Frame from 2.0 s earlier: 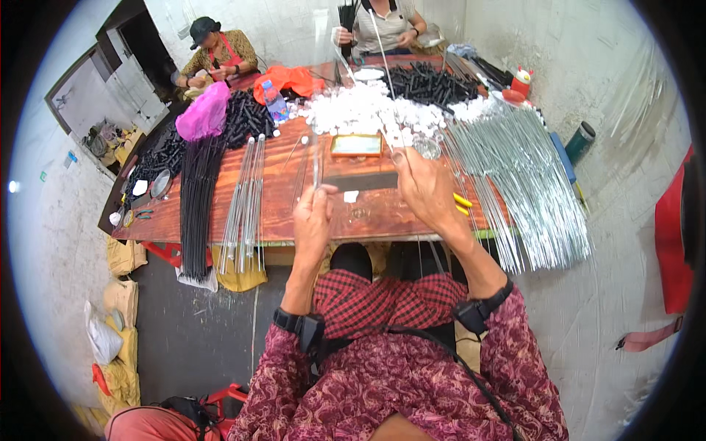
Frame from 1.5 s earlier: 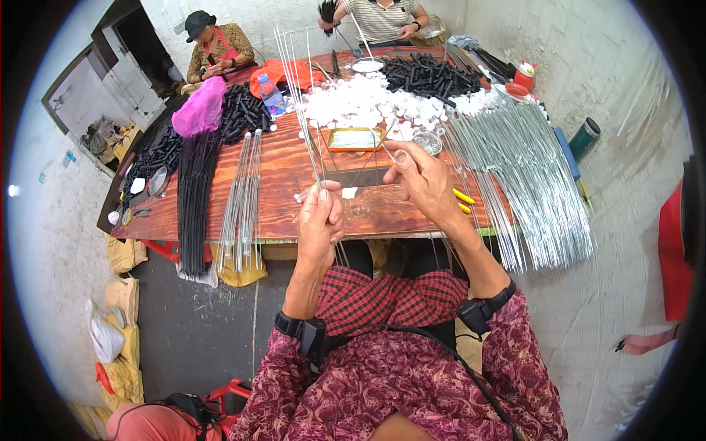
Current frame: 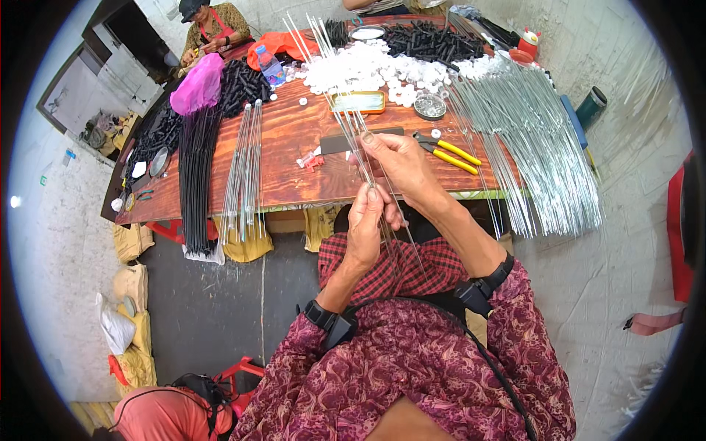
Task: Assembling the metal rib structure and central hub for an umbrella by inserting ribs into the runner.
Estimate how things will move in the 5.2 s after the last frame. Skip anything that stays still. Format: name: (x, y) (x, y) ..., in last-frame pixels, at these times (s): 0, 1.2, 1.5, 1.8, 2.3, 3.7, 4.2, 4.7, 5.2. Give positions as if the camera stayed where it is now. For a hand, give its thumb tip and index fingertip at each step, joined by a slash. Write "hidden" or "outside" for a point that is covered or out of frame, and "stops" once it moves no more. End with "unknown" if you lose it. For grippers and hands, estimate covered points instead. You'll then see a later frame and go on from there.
bundle of silver metal umbrella ribs: (362, 165) (356, 165) (354, 165) (351, 163) (353, 165) (383, 242) (385, 225) (378, 221) (384, 222)
left hand: (372, 188)/(388, 200) (355, 171)/(360, 171) (348, 172)/(355, 172) (347, 173)/(353, 172) (347, 172)/(355, 174) (382, 233)/(388, 232) (388, 224)/(393, 225) stops
right hand: (367, 137)/(355, 151) (367, 172)/(364, 187) (363, 171)/(363, 188) (362, 170)/(364, 187) (364, 170)/(365, 190) (393, 251)/(397, 264) (490, 200)/(501, 192) (513, 192)/(515, 193) (513, 192)/(517, 194)

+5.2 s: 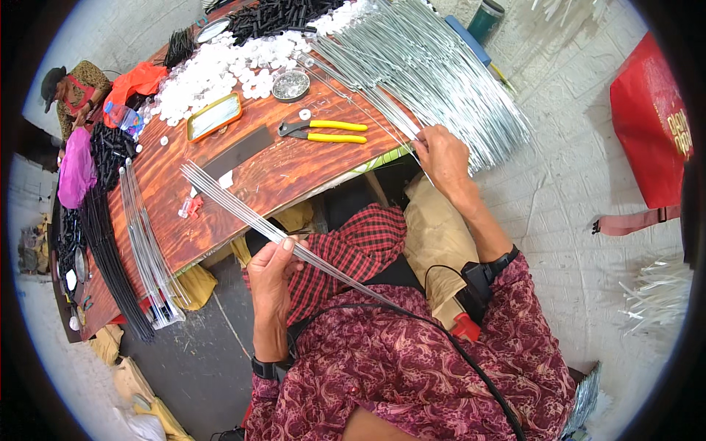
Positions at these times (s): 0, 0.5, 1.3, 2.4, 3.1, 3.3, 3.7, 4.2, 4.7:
bundle of silver metal umbrella ribs: (285, 240) (283, 242) (282, 245) (282, 244) (284, 242) (285, 244) (279, 247) (254, 258) (253, 285)
thin silver metal umbrella rib: (395, 116) (394, 113) (390, 112) (381, 117) (406, 60) (411, 36) (405, 22) (318, 97) (274, 226)
left hand: (286, 241)/(294, 237) (285, 243)/(292, 239) (285, 244)/(293, 241) (288, 246)/(296, 242) (290, 245)/(299, 241) (292, 247)/(301, 244) (286, 248)/(295, 245) (257, 259)/(267, 250) (262, 294)/(272, 277)
right hand: (418, 142)/(423, 142) (422, 134)/(426, 135) (414, 137)/(419, 136) (387, 132)/(396, 132) (413, 63)/(410, 72) (427, 47)/(415, 55) (422, 56)/(406, 61) (378, 154)/(374, 147) (383, 291)/(372, 285)

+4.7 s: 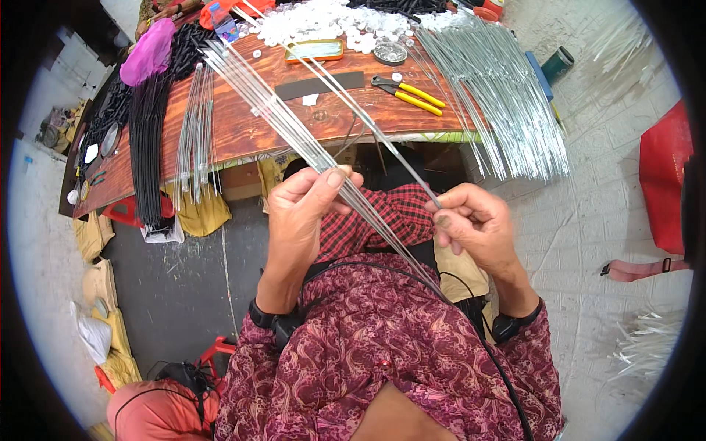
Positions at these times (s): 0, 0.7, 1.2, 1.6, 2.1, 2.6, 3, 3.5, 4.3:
bundle of silver metal umbrella ribs: (325, 165) (352, 174) (351, 171) (350, 172) (349, 173) (345, 170) (349, 168) (355, 155) (372, 145)
left hand: (332, 174)/(344, 168) (349, 167)/(352, 169) (352, 167)/(351, 169) (351, 169)/(351, 169) (352, 170)/(352, 171) (347, 166)/(350, 168) (353, 169)/(354, 168) (355, 151)/(364, 152) (342, 153)/(346, 153)
right hand: (440, 215)/(432, 209) (375, 203)/(374, 205) (378, 193)/(377, 196) (372, 187)/(373, 189) (368, 180)/(369, 185) (368, 185)/(371, 191) (368, 187)/(370, 192) (358, 167)/(352, 181) (379, 160)/(373, 172)

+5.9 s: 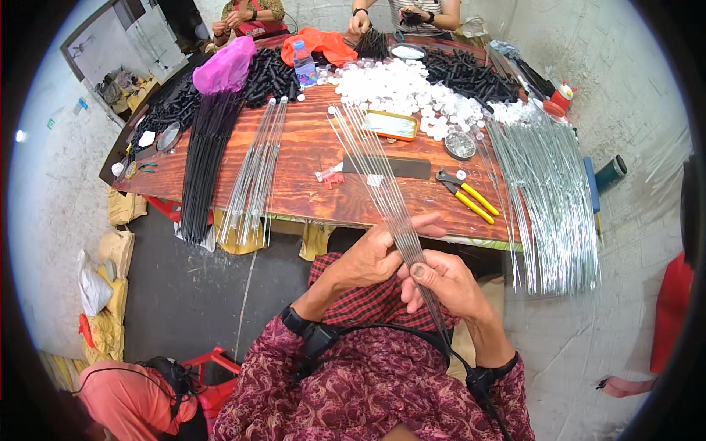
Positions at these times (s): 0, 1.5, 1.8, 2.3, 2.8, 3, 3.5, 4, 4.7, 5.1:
bundle of silver metal umbrella ribs: (399, 226) (379, 200) (392, 207) (394, 206) (399, 198) (396, 199) (391, 204) (385, 205) (379, 218) (385, 218)
left hand: (411, 248)/(437, 215) (382, 188)/(403, 179) (404, 199)/(425, 202) (395, 197)/(420, 193) (392, 179)/(408, 175) (396, 188)/(409, 184) (391, 224)/(417, 198) (396, 222)/(406, 211) (393, 237)/(414, 213) (392, 237)/(418, 214)
right hand: (415, 266)/(402, 274) (384, 234)/(370, 237) (390, 239)/(378, 242) (389, 253)/(379, 258) (395, 247)/(385, 256) (390, 246)/(382, 254) (386, 243)/(376, 251) (380, 245)/(372, 251) (381, 245)/(378, 241) (405, 266)/(409, 263)

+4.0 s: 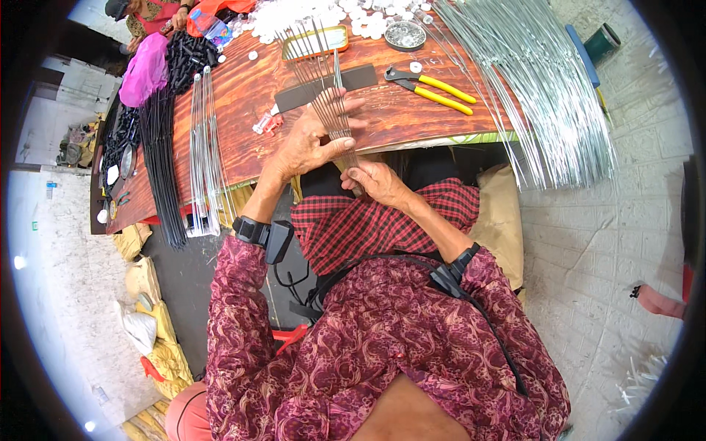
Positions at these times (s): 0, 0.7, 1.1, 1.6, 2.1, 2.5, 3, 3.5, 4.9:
bundle of silver metal umbrella ribs: (339, 127) (343, 141) (343, 141) (343, 132) (335, 133) (333, 137) (334, 137) (333, 138) (328, 137)
left hand: (353, 143)/(362, 126) (360, 158)/(373, 125) (359, 158)/(377, 125) (362, 164)/(364, 127) (330, 166)/(319, 89) (311, 134)/(322, 107) (313, 135)/(324, 106) (309, 133)/(320, 104) (310, 118)/(318, 100)
right hand: (351, 171)/(347, 178) (359, 167)/(356, 163) (386, 184)/(392, 179) (330, 146)/(333, 130) (328, 146)/(327, 133) (329, 152)/(328, 130) (327, 154)/(331, 129) (324, 156)/(323, 131) (340, 110)/(291, 107)

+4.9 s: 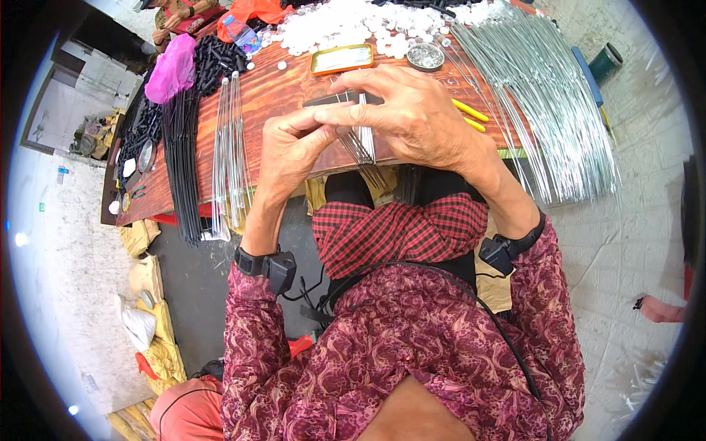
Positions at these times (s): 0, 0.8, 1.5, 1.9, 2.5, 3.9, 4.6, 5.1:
bundle of silver metal umbrella ribs: (355, 143) (355, 144) (380, 142) (382, 145) (361, 149) (357, 149) (366, 152) (401, 140)
left hand: (340, 125)/(348, 109) (339, 141)/(340, 107) (308, 128)/(308, 117) (320, 130)/(320, 116) (340, 121)/(338, 109) (330, 124)/(332, 105) (323, 116)/(327, 106) (307, 126)/(309, 120)
right hand: (369, 118)/(327, 111) (349, 140)/(352, 129) (376, 124)/(382, 123) (366, 131)/(368, 126) (351, 127)/(353, 123) (345, 133)/(350, 130) (356, 129)/(362, 126) (406, 100)/(402, 97)

